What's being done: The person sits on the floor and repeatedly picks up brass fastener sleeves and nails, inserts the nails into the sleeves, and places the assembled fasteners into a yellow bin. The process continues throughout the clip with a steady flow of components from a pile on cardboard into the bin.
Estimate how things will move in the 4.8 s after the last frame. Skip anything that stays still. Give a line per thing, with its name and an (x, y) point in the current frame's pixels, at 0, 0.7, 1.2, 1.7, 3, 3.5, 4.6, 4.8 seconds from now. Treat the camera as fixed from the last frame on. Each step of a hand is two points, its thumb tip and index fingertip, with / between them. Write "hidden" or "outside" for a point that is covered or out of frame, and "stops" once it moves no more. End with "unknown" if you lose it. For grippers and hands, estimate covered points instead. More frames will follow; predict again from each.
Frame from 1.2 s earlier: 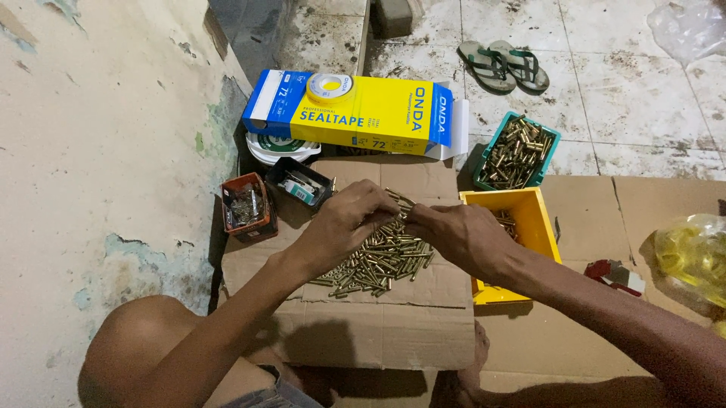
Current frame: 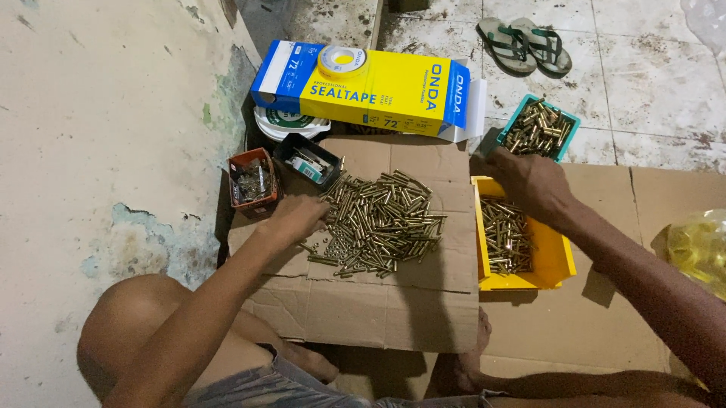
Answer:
left hand: (321, 224)/(320, 216) (319, 242)/(324, 230) (325, 235)/(329, 225) (345, 224)/(348, 218) (376, 220)/(373, 213) (372, 232)/(372, 226) (376, 229)/(378, 224) (378, 228)/(379, 223)
right hand: (494, 170)/(495, 168) (543, 209)/(542, 203) (508, 207)/(508, 197) (453, 228)/(452, 223) (419, 187)/(426, 193) (466, 207)/(463, 194) (439, 219)/(444, 210) (423, 208)/(428, 197)

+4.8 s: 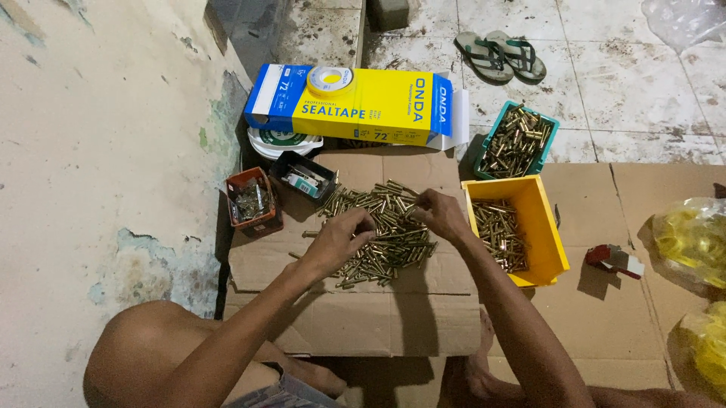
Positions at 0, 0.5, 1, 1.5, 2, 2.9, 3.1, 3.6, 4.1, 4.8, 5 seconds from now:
brass bolt: (413, 204) (373, 203) (372, 198) (409, 179) (392, 179) (378, 180) (378, 182) (378, 192) (376, 192) (385, 181) (386, 182)
brass fastener sleeve: hidden (360, 203) (358, 198) (369, 192) (373, 195) (369, 186) (370, 187) (369, 193) (365, 193) (373, 180) (375, 181)
left hand: (371, 234)/(372, 229) (367, 220)/(364, 215) (363, 205)/(362, 198) (364, 200)/(364, 198) (367, 202)/(367, 200) (361, 187)/(364, 185) (365, 189)/(371, 183) (358, 190)/(363, 184) (350, 198)/(352, 194) (320, 242)/(328, 237) (323, 240)/(328, 237)
right hand: (414, 213)/(418, 202) (369, 207)/(374, 198) (373, 195)/(377, 188) (405, 163)/(403, 154) (408, 162)/(408, 154) (384, 176)/(387, 168) (382, 178)/(383, 167) (384, 194)/(380, 188) (384, 191)/(385, 189) (392, 182)/(393, 180) (393, 184)/(393, 180)

